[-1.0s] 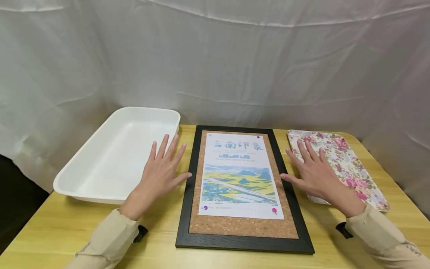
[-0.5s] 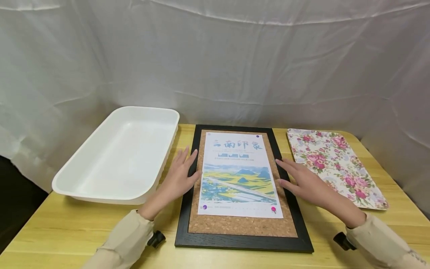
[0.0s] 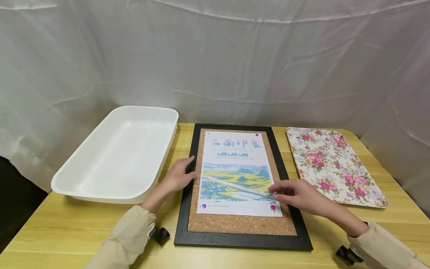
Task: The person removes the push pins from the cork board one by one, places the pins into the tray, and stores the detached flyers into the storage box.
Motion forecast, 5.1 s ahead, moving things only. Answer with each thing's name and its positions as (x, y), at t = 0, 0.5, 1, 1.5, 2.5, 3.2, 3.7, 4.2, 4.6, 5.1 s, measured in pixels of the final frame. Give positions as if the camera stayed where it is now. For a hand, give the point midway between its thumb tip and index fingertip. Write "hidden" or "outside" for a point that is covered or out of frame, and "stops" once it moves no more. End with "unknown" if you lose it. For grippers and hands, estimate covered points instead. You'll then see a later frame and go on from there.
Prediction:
right hand: (271, 194) (274, 202) (272, 207) stops

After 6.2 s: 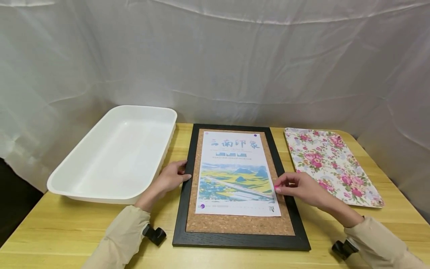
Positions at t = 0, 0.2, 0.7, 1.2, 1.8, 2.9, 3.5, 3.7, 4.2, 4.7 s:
pink push pin: (277, 189) (281, 177) (288, 155) (297, 144) (300, 137) (301, 145) stops
right hand: (277, 188) (281, 177) (288, 155) (296, 144) (301, 137) (303, 144) (303, 144) (303, 144) (306, 141) (308, 139)

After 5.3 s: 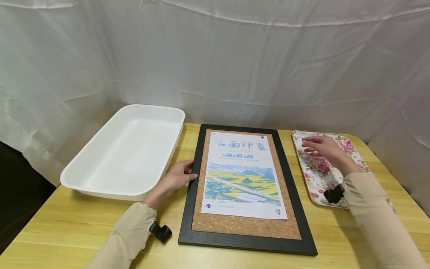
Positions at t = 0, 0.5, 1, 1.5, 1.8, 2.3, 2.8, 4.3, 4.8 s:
right hand: (304, 141) (281, 146) (263, 157) (246, 171) (232, 184) (214, 197) (210, 202) (208, 208) (209, 209)

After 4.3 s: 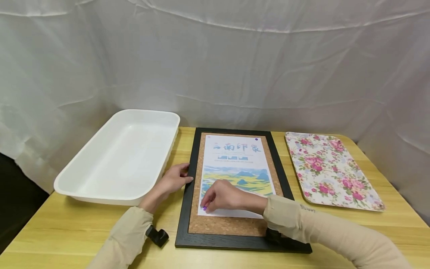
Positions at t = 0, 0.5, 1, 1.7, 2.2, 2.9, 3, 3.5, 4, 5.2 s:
purple push pin: (205, 208) (205, 208) (205, 208) (205, 208) (206, 209) (205, 209) (204, 209) (204, 211) (206, 198) (263, 145)
right hand: (205, 210) (205, 211) (204, 209) (205, 211) (206, 212) (206, 212) (205, 212) (204, 213) (206, 200) (264, 145)

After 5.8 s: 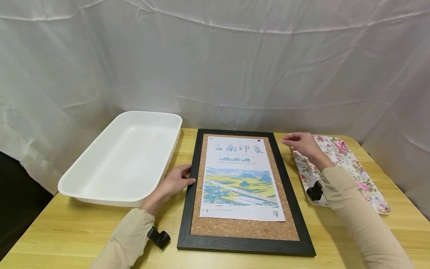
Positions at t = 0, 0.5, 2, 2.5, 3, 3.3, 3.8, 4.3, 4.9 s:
purple push pin: (284, 142) (298, 140) (309, 152) stops
right hand: (285, 141) (300, 140) (312, 149) (314, 147) (308, 137) (297, 133) (276, 132) (265, 136) (262, 138)

